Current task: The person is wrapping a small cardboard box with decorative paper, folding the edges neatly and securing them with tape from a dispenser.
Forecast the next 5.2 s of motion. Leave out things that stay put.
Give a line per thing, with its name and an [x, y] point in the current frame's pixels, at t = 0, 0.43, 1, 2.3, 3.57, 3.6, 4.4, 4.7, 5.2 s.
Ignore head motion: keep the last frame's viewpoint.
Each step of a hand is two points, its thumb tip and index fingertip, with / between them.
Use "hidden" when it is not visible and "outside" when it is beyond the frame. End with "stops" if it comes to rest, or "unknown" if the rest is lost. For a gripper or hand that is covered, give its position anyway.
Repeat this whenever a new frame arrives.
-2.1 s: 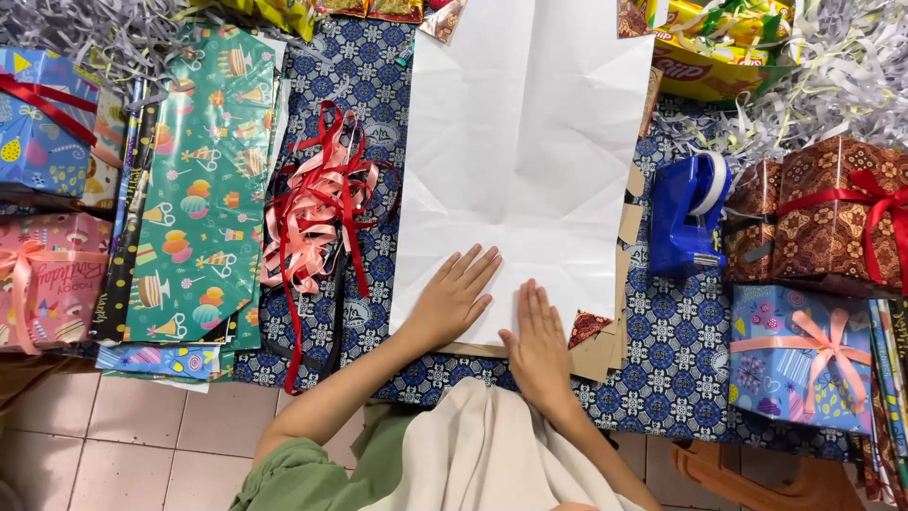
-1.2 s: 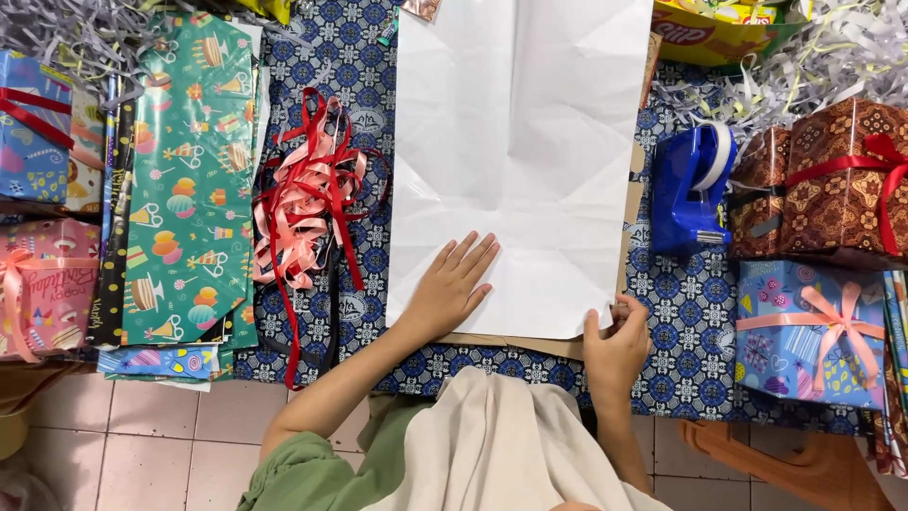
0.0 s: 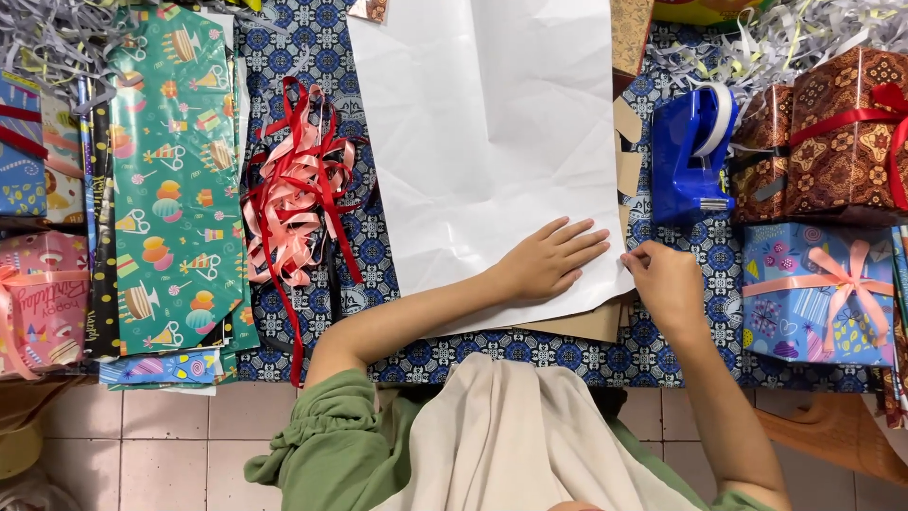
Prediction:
brown patterned wrapping paper with white back: [494, 149] [496, 150] [496, 153] [496, 151] [500, 153] [500, 152] [512, 173] [509, 180] [507, 187]
left hand: [577, 273]/[607, 246] [579, 272]/[608, 247] [579, 272]/[608, 246] [578, 276]/[619, 265] [608, 302]/[632, 282] [607, 302]/[631, 282] [591, 358]/[624, 340] [500, 95]/[501, 60] [418, 29]/[409, 27]
right hand: [629, 257]/[634, 261] [627, 267]/[631, 264] [626, 259]/[624, 266] [643, 266]/[640, 263] [642, 286]/[630, 270] [642, 289]/[630, 272] [599, 73]/[638, 22] [616, 14]/[618, 17] [566, 23]/outside

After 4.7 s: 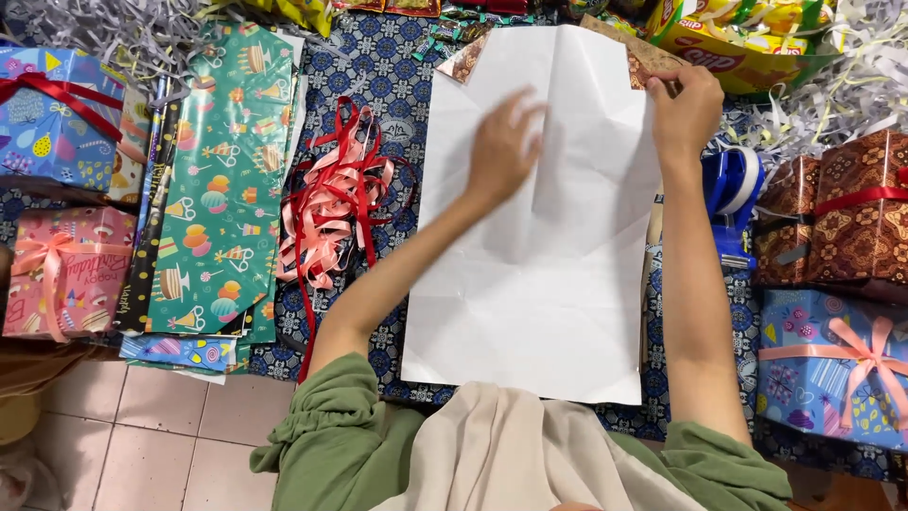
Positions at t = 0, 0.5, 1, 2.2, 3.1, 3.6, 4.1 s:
brown patterned wrapping paper with white back: [536, 216] [534, 222] [540, 217] [541, 216] [524, 188] [536, 192] [537, 197]
left hand: [538, 136]/[544, 105] [469, 70]/[462, 67] [488, 58]/[463, 72] [468, 43]/[464, 58] [417, 38]/[417, 49] [436, 25]/[433, 53] outside/[420, 44]
right hand: [654, 77]/[655, 80] [607, 80]/[652, 10] [608, 75]/[649, 56] [650, 60]/[654, 37] [652, 24]/[639, 41] [659, 34]/[646, 51] [647, 71]/[660, 78]

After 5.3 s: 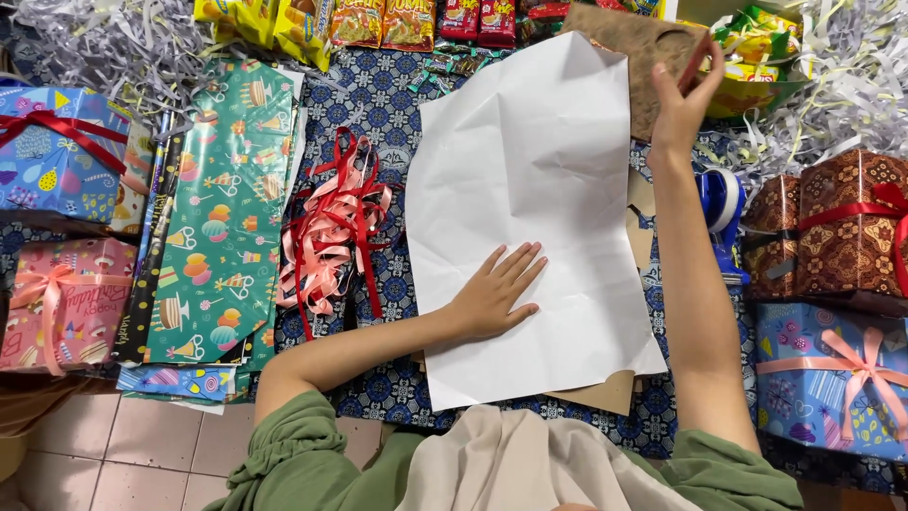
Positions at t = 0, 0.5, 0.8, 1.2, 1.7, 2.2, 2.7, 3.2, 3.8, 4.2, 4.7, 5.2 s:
brown patterned wrapping paper with white back: [528, 227] [546, 220] [550, 223] [526, 244] [538, 227] [542, 221] [544, 222] [536, 209] [541, 201] stops
small printed cardboard box: [638, 71] [768, 57] [660, 136] [644, 175] [558, 246] [549, 239] [549, 239] [549, 239] [549, 239] [549, 226] [552, 236] [552, 225]
left hand: [539, 307]/[547, 259] [552, 301]/[570, 253] [537, 274]/[527, 222] [512, 289]/[512, 240] [493, 247]/[494, 212] [413, 292]/[413, 269] [414, 307]/[409, 278] [425, 318]/[423, 284] [476, 314]/[471, 282] [514, 325]/[503, 283] [512, 328]/[501, 292] [512, 327]/[504, 294]
right hand: [655, 65]/[709, 41] [837, 57]/[802, 48] [722, 153]/[717, 135] [707, 185]/[693, 169] [609, 246]/[612, 228] [650, 335]/[655, 328] [623, 345]/[629, 327] [627, 321]/[623, 313] [626, 312]/[670, 271] [574, 273]/[571, 222] [580, 278]/[577, 231] [571, 269]/[581, 221]

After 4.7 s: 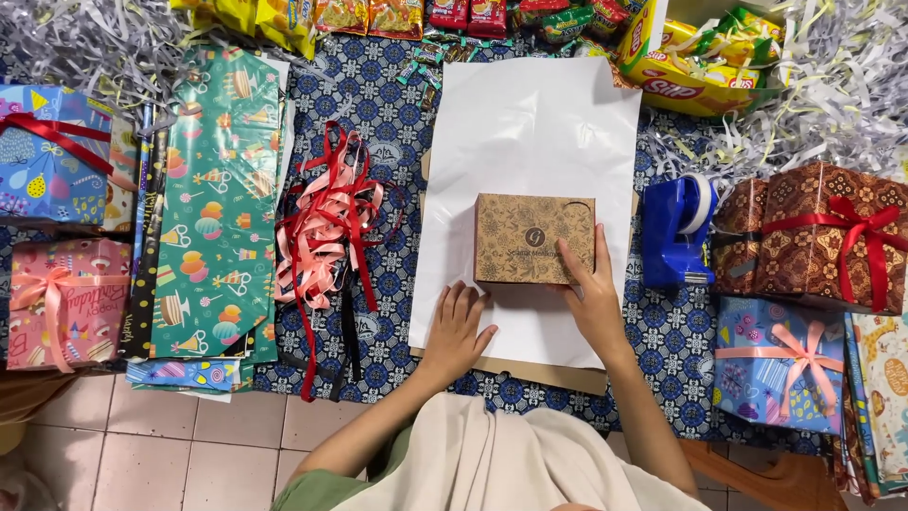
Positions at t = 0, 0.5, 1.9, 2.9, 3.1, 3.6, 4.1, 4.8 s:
small printed cardboard box: [535, 241] [535, 231] [540, 233] [537, 234] [537, 232] [536, 220] [541, 243] [540, 240]
left hand: [496, 327]/[487, 294] [497, 327]/[490, 296] [523, 283]/[544, 237] [502, 289]/[538, 238] [500, 279]/[541, 246] [506, 266]/[543, 233] [516, 296]/[545, 253] [508, 236]/[526, 220]
right hand: [559, 284]/[558, 243] [551, 275]/[562, 234] [513, 368]/[509, 341] [535, 318]/[536, 316] [531, 325]/[531, 323] [531, 344]/[533, 340] [543, 338]/[542, 330] [546, 312]/[550, 306]

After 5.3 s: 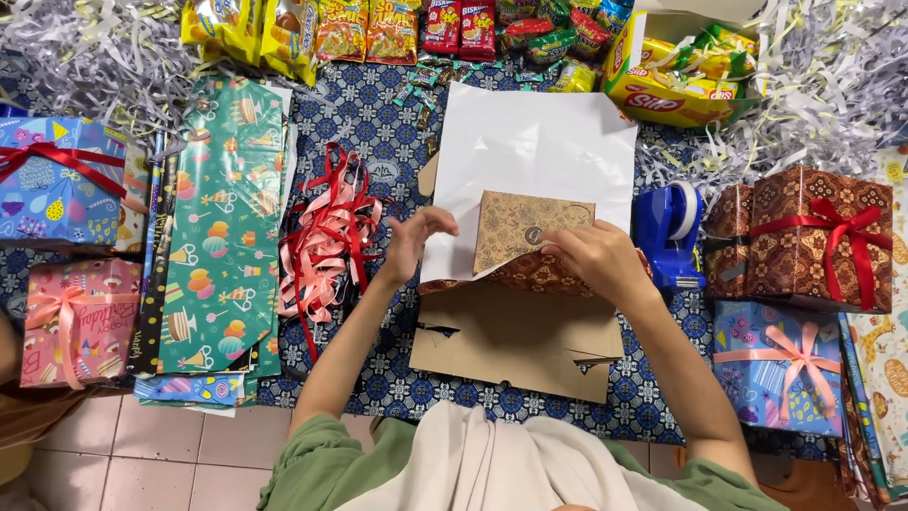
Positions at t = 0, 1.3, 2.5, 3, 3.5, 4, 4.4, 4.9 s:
small printed cardboard box: [533, 234] [533, 234] [531, 223] [535, 227] [536, 231] [539, 230] [541, 225] [541, 217]
left hand: [383, 221]/[453, 225] [455, 283]/[473, 285] [476, 300]/[479, 288] [514, 301]/[538, 264] [514, 290]/[540, 277] [514, 292]/[542, 282] [515, 282]/[542, 270] [542, 301]/[547, 245]
right hand: [542, 247]/[549, 242] [620, 317]/[620, 320] [529, 263]/[554, 201] [548, 213]/[550, 209] [549, 216]/[545, 210] [553, 206]/[548, 201] stops

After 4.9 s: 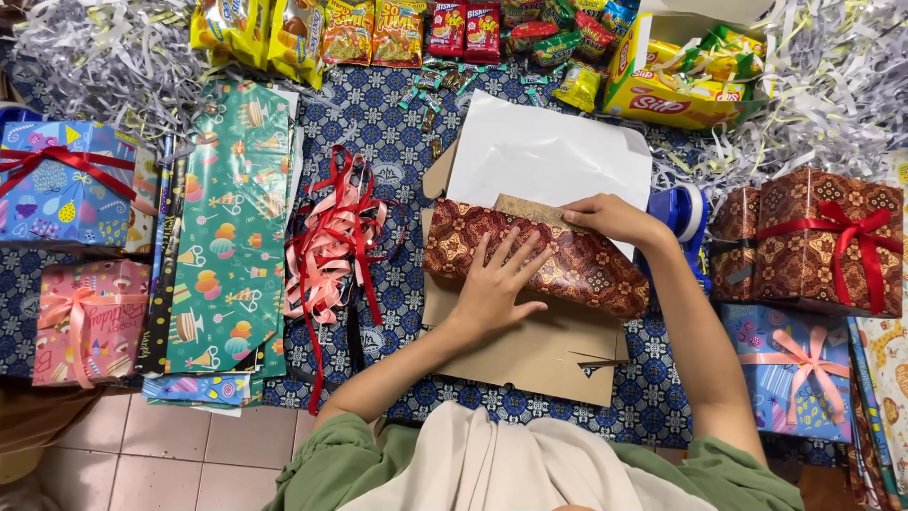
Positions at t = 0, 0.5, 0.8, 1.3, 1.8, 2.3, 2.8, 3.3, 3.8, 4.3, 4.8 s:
brown patterned wrapping paper with white back: [542, 207] [527, 231] [529, 235] [532, 235] [531, 233] [536, 235] [541, 232] stops
small printed cardboard box: [546, 221] [531, 255] [532, 256] [534, 255] [531, 248] [531, 249] [532, 248] stops
left hand: [548, 306]/[552, 250] [523, 336]/[545, 282] [525, 338]/[546, 282] [527, 341]/[553, 291] [534, 328]/[545, 275] [506, 313]/[555, 278] [505, 312]/[560, 278] [509, 310]/[564, 277] [534, 332]/[567, 271] stops
right hand: [563, 210]/[558, 211] [547, 243]/[543, 243] [549, 246]/[543, 244] [551, 240]/[545, 237] [547, 241]/[544, 239] [551, 244]/[545, 241] [551, 248]/[545, 244] [553, 245]/[548, 243] [555, 238]/[550, 236] [556, 230]/[546, 226] [585, 226]/[573, 214]

